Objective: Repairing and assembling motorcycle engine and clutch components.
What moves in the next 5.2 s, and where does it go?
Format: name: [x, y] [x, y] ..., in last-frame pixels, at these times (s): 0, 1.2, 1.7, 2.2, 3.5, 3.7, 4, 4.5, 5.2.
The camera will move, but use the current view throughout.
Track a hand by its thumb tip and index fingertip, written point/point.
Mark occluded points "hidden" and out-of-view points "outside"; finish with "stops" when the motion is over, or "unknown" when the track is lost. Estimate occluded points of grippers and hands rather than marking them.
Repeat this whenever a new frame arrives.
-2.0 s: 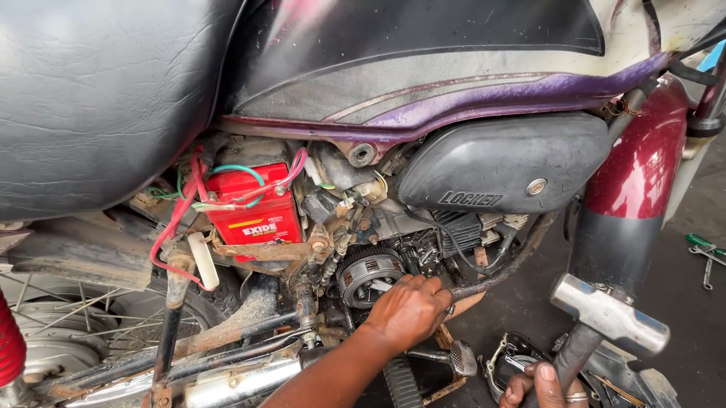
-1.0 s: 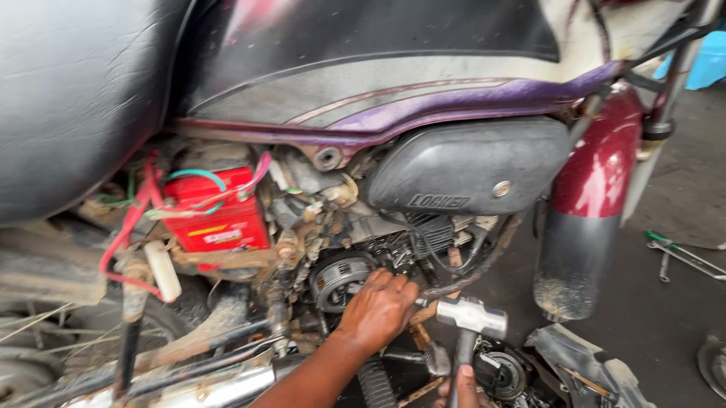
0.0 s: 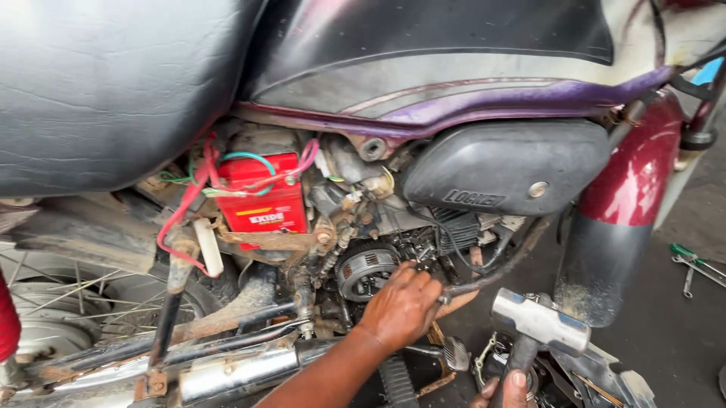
steel-headed hammer: [528, 343] hidden [543, 354] [547, 351] [476, 366] [527, 375] [515, 376] [512, 375] [509, 375]
steel chisel: [408, 291] [409, 292] [418, 297] [412, 299] [413, 300] [422, 307] [428, 314] [411, 301] [410, 296]
left hand: [436, 302]/[432, 293] [431, 297]/[431, 290] [443, 311]/[442, 301] [438, 315]/[437, 308] [439, 311]/[445, 306] [440, 314]/[445, 307] [450, 324]/[450, 315] [437, 316]/[432, 313] [433, 307]/[433, 302]

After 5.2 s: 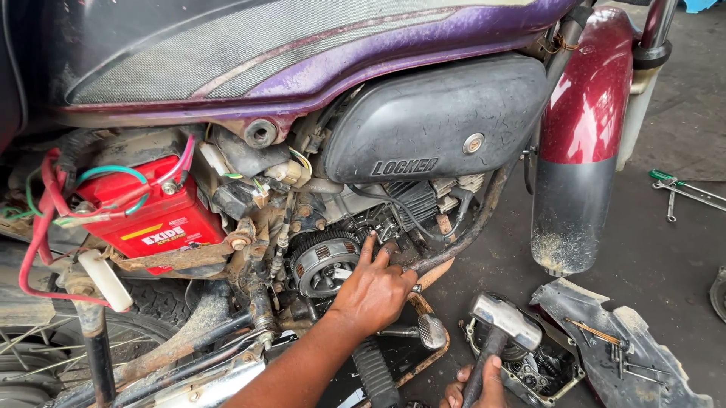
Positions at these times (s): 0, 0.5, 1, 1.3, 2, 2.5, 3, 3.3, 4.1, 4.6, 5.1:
steel-headed hammer: [497, 339] [500, 327] [503, 317] [560, 339] [517, 344] [490, 348] [499, 339] [507, 340] [700, 347] [475, 354] [516, 348]
steel chisel: [377, 281] [374, 275] [371, 277] [383, 285] [375, 278] [379, 284] [383, 290] [380, 290] [381, 285] [358, 316] [377, 289]
left hand: [401, 288]/[401, 282] [400, 283]/[398, 276] [401, 284]/[403, 275] [409, 288]/[408, 280] [402, 283]/[402, 274] [414, 322]/[439, 288] [414, 310]/[434, 279] [412, 310]/[417, 291] [408, 285]/[417, 259] [399, 309]/[417, 280] [410, 295]/[417, 280]

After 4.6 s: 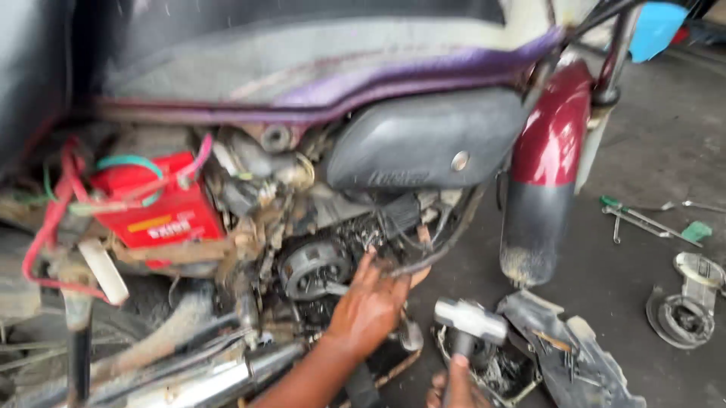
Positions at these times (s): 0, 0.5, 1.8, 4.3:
steel-headed hammer: [464, 340] [504, 333] [531, 327] hidden
steel chisel: [363, 295] [380, 271] [381, 272] hidden
left hand: [401, 289]/[420, 263] [411, 279]/[418, 265] [411, 273]/[422, 248] outside
right hand: [467, 356]/[446, 381] [505, 351]/[470, 375] [533, 345]/[488, 363] [405, 320]/[407, 311]

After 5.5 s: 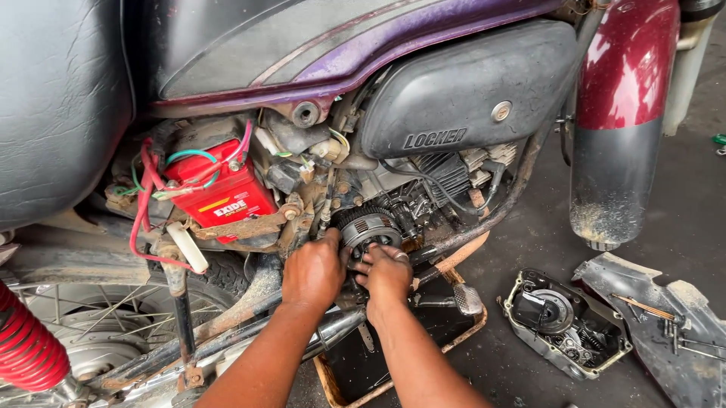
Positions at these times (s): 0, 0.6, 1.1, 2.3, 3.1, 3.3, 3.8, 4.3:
left hand: [347, 250]/[334, 248] [344, 252]/[334, 250] [345, 252]/[334, 248] [345, 251]/[333, 250] [332, 257]/[328, 250] [333, 256]/[328, 249] [336, 253]/[330, 249] [339, 254]/[331, 248]
right hand: [376, 247]/[375, 250] [375, 245]/[366, 259] [379, 245]/[368, 259] [374, 246]/[376, 254] [363, 248]/[357, 261] [371, 245]/[364, 257] [370, 244]/[368, 251] [370, 250]/[371, 256]

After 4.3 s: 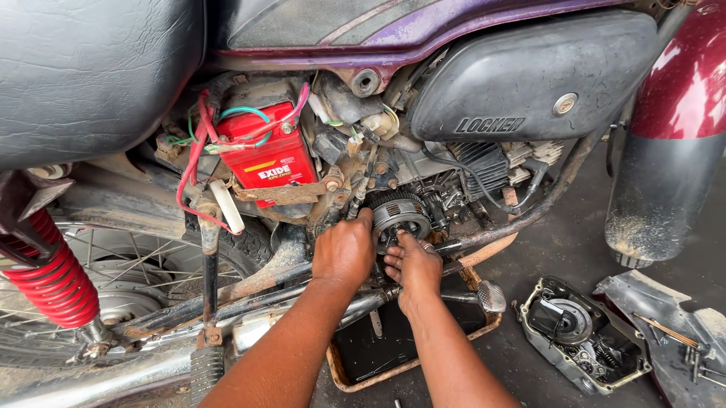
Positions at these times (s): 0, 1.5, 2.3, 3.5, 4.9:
left hand: [373, 232]/[365, 226] [399, 259]/[392, 232] stops
right hand: [402, 234]/[401, 240] [432, 241]/[422, 231] [411, 235]/[409, 228] stops

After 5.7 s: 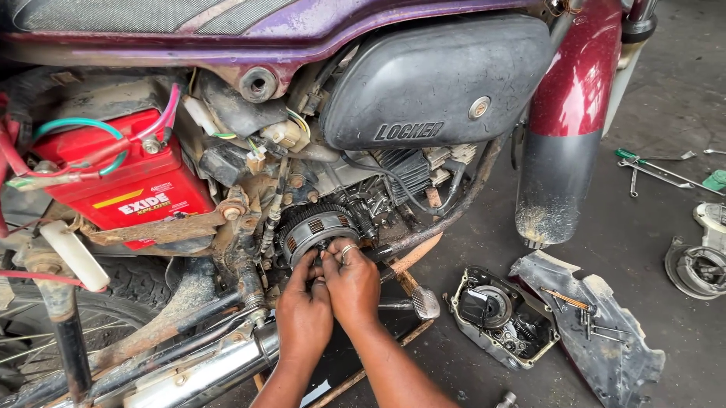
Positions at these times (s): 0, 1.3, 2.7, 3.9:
left hand: [320, 281]/[311, 254] [250, 387]/[254, 359] outside/[203, 371] outside/[204, 357]
right hand: [325, 255]/[330, 256] [475, 312]/[486, 319] [459, 282]/[452, 273] [429, 277]/[428, 274]

